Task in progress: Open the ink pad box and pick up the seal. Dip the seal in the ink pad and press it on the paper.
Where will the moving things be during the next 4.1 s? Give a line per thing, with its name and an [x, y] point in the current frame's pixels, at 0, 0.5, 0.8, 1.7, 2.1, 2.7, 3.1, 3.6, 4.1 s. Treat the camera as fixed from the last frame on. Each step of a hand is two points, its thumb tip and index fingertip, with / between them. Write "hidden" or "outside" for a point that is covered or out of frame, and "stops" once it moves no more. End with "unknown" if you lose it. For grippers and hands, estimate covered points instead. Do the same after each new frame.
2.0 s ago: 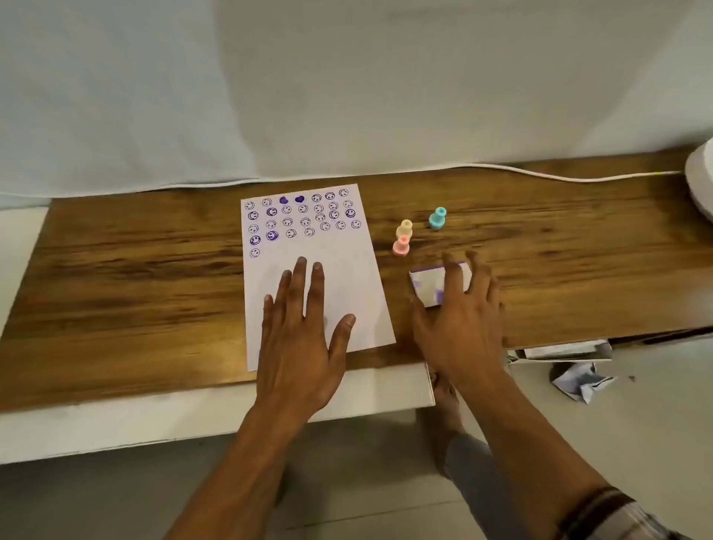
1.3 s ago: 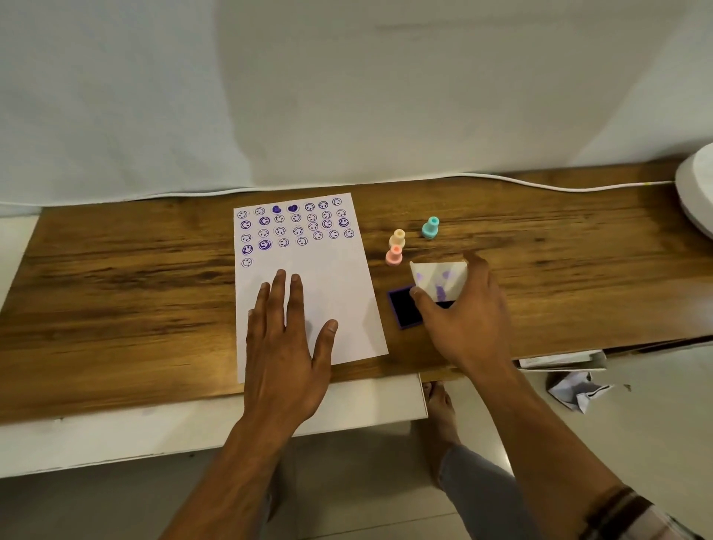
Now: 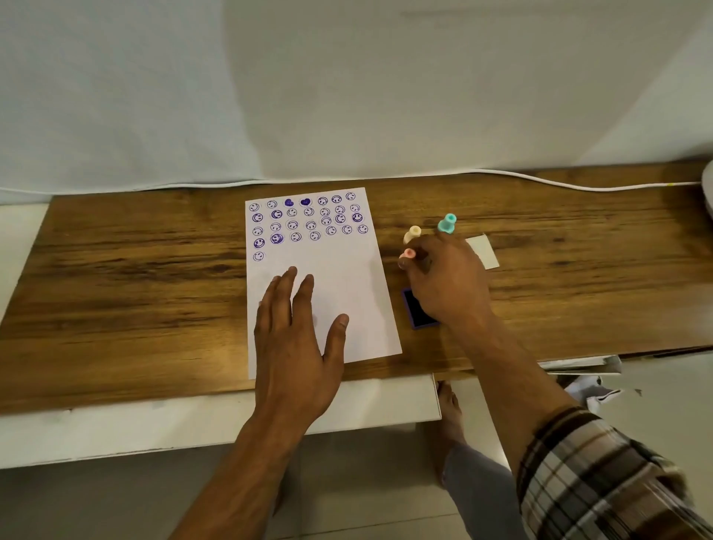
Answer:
pink stamp: [408, 257] [366, 300] [356, 300] [423, 280] [423, 295] [418, 298] [418, 298] [417, 298] [414, 279]
small pink stamp cap: hidden [355, 302] [343, 301] [322, 298] [327, 296] [327, 297] [327, 298] [324, 297] [303, 293]
left hand: [342, 314]/[309, 277] [352, 314]/[346, 288] [348, 311]/[342, 291] [324, 307]/[324, 295] [330, 304]/[327, 292] [330, 307]/[326, 294] [330, 307]/[325, 294] [328, 306]/[322, 292] [306, 298]/[299, 287]
right hand: [405, 256]/[412, 241] [370, 302]/[369, 281] [360, 304]/[356, 285] [422, 285]/[428, 262] [425, 300]/[425, 281] [424, 305]/[426, 286] [425, 310]/[428, 289] [424, 311]/[427, 291] [415, 281]/[421, 265]

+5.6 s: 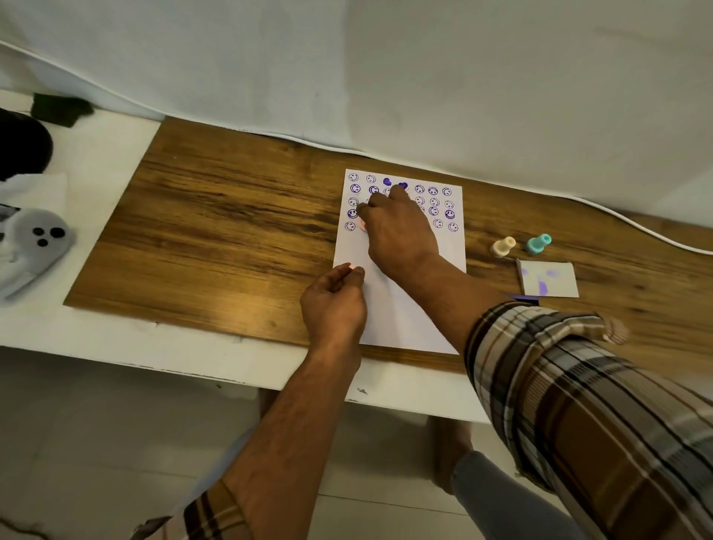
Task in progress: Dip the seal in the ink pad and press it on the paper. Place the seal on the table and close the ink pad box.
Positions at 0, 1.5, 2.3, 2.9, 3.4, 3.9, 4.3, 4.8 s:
white ink-stained ink pad lid: [548, 278] [548, 278] [548, 278] [550, 272] [541, 317] [518, 309] stops
purple ink pad tray: [526, 299] [526, 299] [526, 299] [526, 299] [526, 299] [526, 299] [526, 299] [551, 299]
pink stamp: [362, 224] [467, 302] [494, 268] stops
small pink stamp cap: [353, 267] [448, 298] hidden hidden hidden hidden hidden hidden
left hand: [359, 268]/[354, 264] [448, 308]/[447, 292] [436, 300]/[437, 278] [414, 287]/[417, 265] [415, 285]/[416, 263] [413, 282]/[414, 260] [416, 284]/[416, 262] [436, 305]/[434, 276]
right hand: [378, 219]/[370, 207] [474, 309]/[485, 288] [500, 266]/[508, 256] [520, 269]/[587, 255] [507, 309]/[583, 297] [484, 301]/[552, 290] [487, 297]/[552, 285] [476, 302]/[542, 285]

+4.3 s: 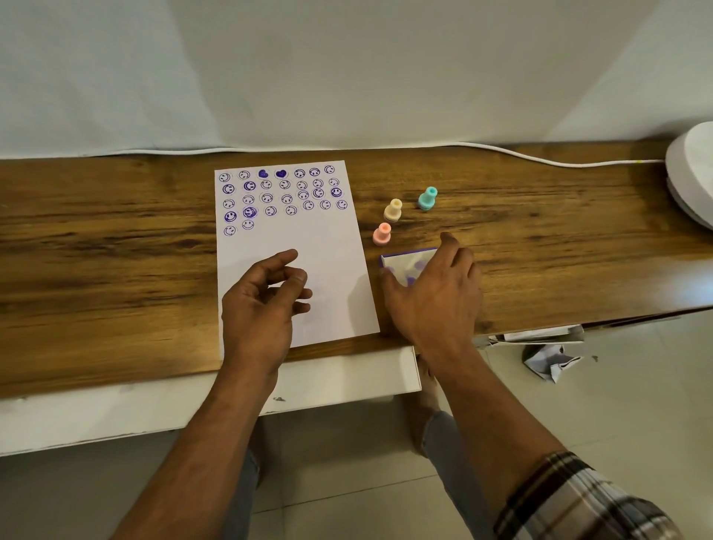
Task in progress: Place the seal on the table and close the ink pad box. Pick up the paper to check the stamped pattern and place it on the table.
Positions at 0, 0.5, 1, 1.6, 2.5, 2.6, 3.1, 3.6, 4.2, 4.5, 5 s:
white ink-stained ink pad lid: [411, 267] [408, 269] [368, 282] [367, 274] [436, 266] [436, 265] [440, 260] stops
purple ink pad tray: [409, 253] [405, 257] [361, 267] [358, 255] hidden hidden hidden hidden hidden hidden hidden
white paper with purple stamp marks: [291, 252] [291, 252] [291, 252] [291, 252] [291, 252] [291, 252] [298, 250] [289, 248] [292, 211] stops
left hand: [298, 275]/[294, 252] [326, 291]/[317, 261] [374, 323]/[348, 265] [370, 307]/[343, 259] [277, 295]/[243, 265] [279, 294]/[232, 263] [285, 273]/[235, 247] [227, 275]/[224, 266] [229, 264]/[228, 257] stops
right hand: [383, 266]/[444, 237] [376, 274]/[437, 238] [341, 298]/[390, 249] [374, 268]/[392, 256] [457, 260]/[471, 261] [455, 258]/[472, 252] [331, 313]/[338, 280] [336, 295]/[345, 263] [361, 249]/[367, 245] stops

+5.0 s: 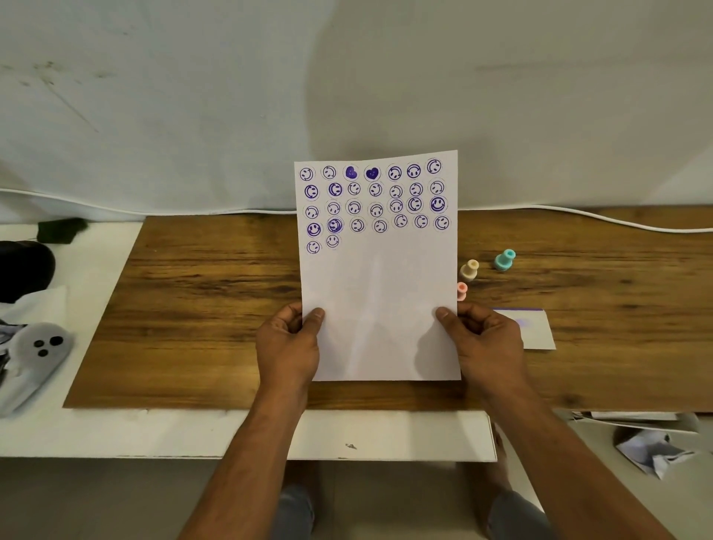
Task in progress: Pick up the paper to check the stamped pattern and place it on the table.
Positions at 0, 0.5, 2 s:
white paper with purple stamp marks: [380, 268] [381, 270] [379, 308]
left hand: [320, 311]/[321, 305] [319, 310]/[320, 303] [333, 336]/[318, 310]
right hand: [441, 306]/[447, 302] [438, 308]/[445, 304] [407, 308]/[442, 247]

